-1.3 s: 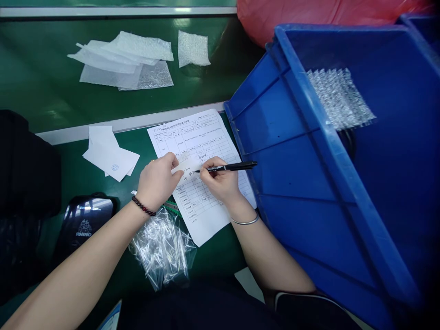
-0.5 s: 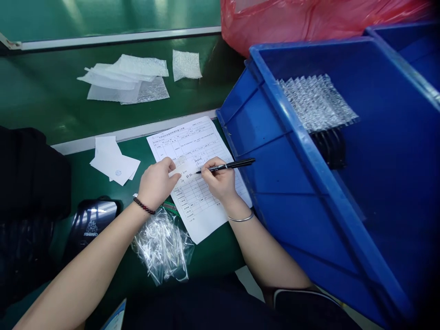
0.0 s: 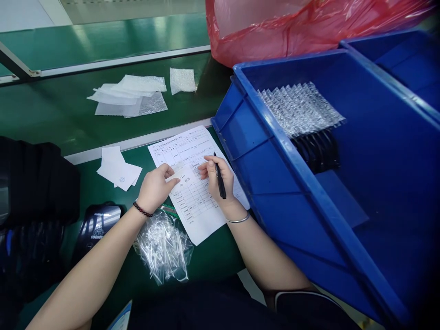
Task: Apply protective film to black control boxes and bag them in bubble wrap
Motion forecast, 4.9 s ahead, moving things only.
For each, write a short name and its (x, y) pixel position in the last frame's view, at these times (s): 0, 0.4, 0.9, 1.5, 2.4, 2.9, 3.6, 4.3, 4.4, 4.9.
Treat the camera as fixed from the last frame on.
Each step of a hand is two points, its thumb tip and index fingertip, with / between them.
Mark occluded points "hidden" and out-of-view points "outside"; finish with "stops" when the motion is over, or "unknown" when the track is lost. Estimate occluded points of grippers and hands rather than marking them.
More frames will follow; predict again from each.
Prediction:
right hand: (210, 163)/(205, 158) (208, 164)/(203, 155) (202, 172)/(202, 175) (198, 176)/(201, 182) (197, 177)/(200, 182) (198, 176)/(201, 182) (198, 177)/(201, 182) (200, 176)/(202, 182) (200, 176)/(202, 181) (207, 163)/(203, 159)

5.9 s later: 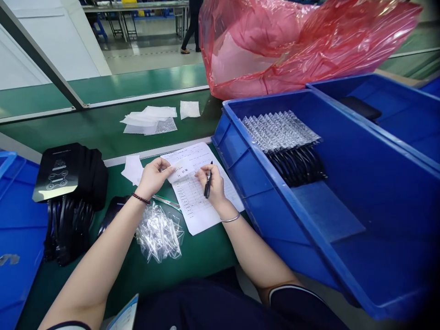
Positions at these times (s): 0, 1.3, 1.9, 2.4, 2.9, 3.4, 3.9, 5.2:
black marker pen: (208, 182) (213, 180) (213, 180) (213, 180) (213, 179) (214, 180) (221, 180) hidden
small white label slip: (183, 171) (188, 180) (188, 180) (188, 180) (188, 180) (188, 180) (190, 180) hidden
left hand: (175, 170)/(170, 171) (186, 184)/(179, 183) (186, 184)/(180, 183) (186, 184)/(180, 183) (185, 184)/(180, 183) (186, 184)/(180, 183) (186, 182)/(179, 181) (231, 209)/(220, 188)
right hand: (201, 171)/(203, 168) (198, 181)/(200, 186) (199, 181)/(200, 185) (199, 181)/(200, 186) (199, 182)/(200, 186) (199, 182)/(201, 186) (205, 170)/(202, 170) unknown

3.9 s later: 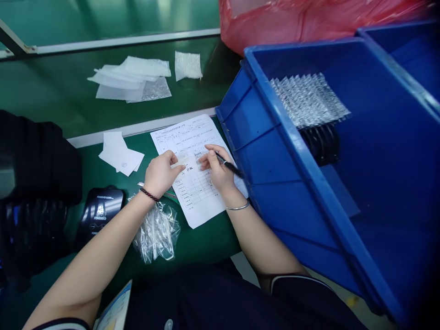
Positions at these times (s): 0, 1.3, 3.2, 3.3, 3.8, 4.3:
black marker pen: (228, 165) hidden (296, 316) (268, 302) (183, 267) (190, 236)
left hand: (182, 166)/(174, 166) (270, 233)/(243, 190) (187, 301)/(169, 244) (172, 301)/(150, 239) (109, 243)/(112, 241) (112, 257)/(133, 245)

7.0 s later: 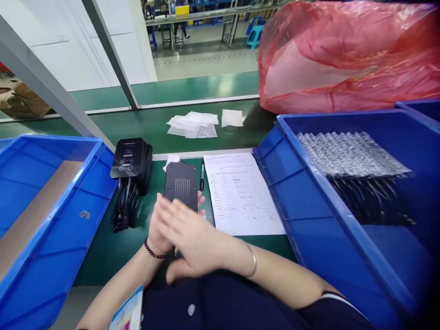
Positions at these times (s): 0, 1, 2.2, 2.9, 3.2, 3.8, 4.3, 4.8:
black control box with cables: (181, 187) (146, 205) (151, 221) (163, 225) stops
left hand: (162, 193)/(190, 190) (120, 197)/(150, 182) (129, 203)/(157, 201) (145, 208)/(173, 207) stops
right hand: (161, 277)/(152, 217) (196, 193)/(198, 195) (193, 196)/(187, 196) (190, 200)/(184, 200) stops

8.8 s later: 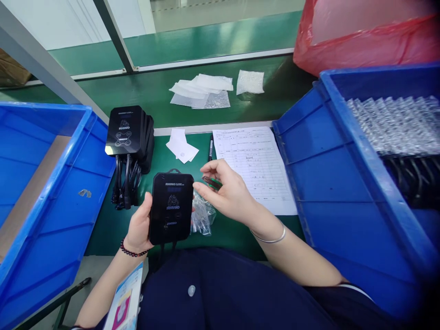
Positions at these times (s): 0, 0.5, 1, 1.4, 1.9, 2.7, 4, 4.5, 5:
black control box with cables: (171, 208) (172, 209) (174, 208) (174, 206) (144, 194) (100, 204) outside outside outside
clear protective film: hidden hidden hidden (183, 185) (166, 207) (183, 188) hidden hidden hidden
bunch of bubble wrap bags: (201, 92) (201, 92) (201, 92) (201, 92) (201, 92) (201, 92) (205, 104) (183, 118) (188, 115)
left hand: (151, 190)/(181, 191) (152, 198)/(181, 197) (157, 198)/(177, 189) (161, 197)/(179, 185) (118, 185)/(151, 174) (45, 204)/(99, 166) (202, 109)/(200, 107) (194, 115)/(189, 112) (193, 103)/(187, 104)
right hand: (197, 185)/(201, 175) (195, 182)/(197, 184) (197, 188)/(199, 191) (185, 182)/(187, 173) (191, 198)/(191, 203) (184, 191)/(185, 183) (385, 39)/(333, 71) outside/(363, 71) (410, 38)/(336, 76)

